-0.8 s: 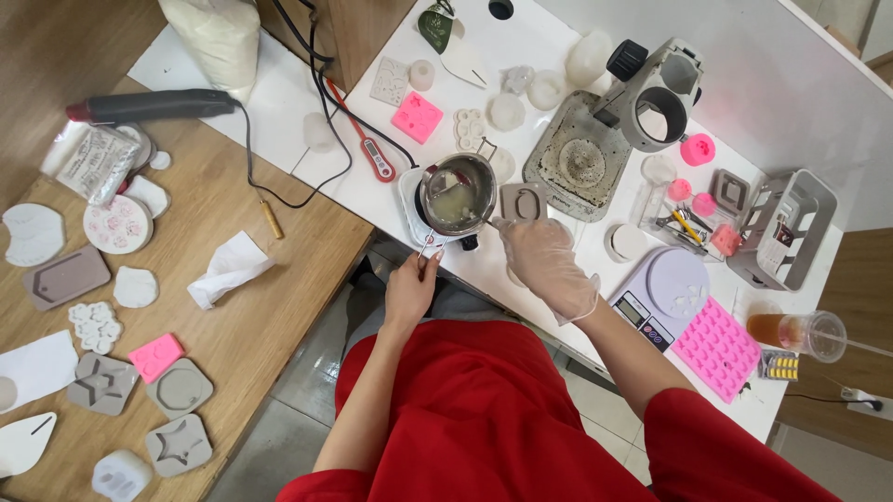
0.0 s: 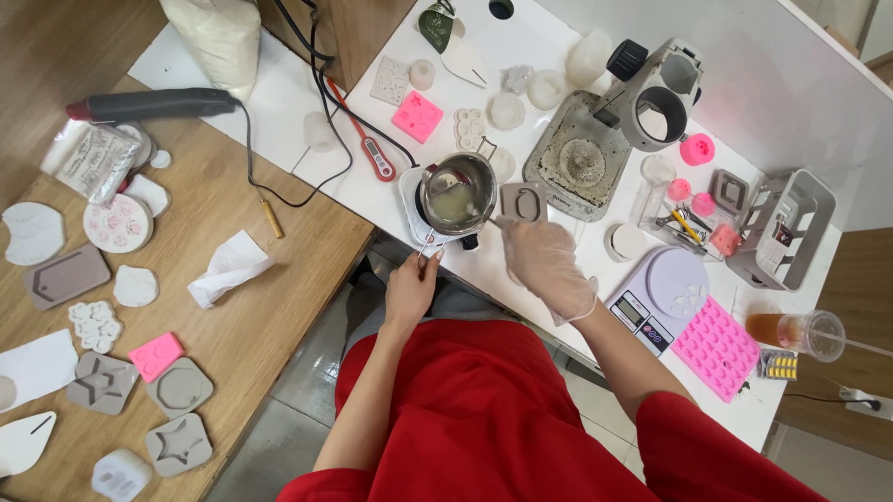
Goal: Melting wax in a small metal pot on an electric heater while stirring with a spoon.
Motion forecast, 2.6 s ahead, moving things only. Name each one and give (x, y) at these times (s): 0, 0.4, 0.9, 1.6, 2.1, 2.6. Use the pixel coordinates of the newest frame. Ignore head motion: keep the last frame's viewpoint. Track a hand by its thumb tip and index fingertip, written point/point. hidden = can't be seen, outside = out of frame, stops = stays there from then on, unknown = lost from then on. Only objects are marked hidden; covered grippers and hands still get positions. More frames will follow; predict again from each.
right hand: (508, 238)/(512, 250) (502, 240)/(501, 243) (516, 246)/(511, 236) (518, 241)/(521, 247) (517, 254)/(516, 251) (512, 248)/(512, 249)

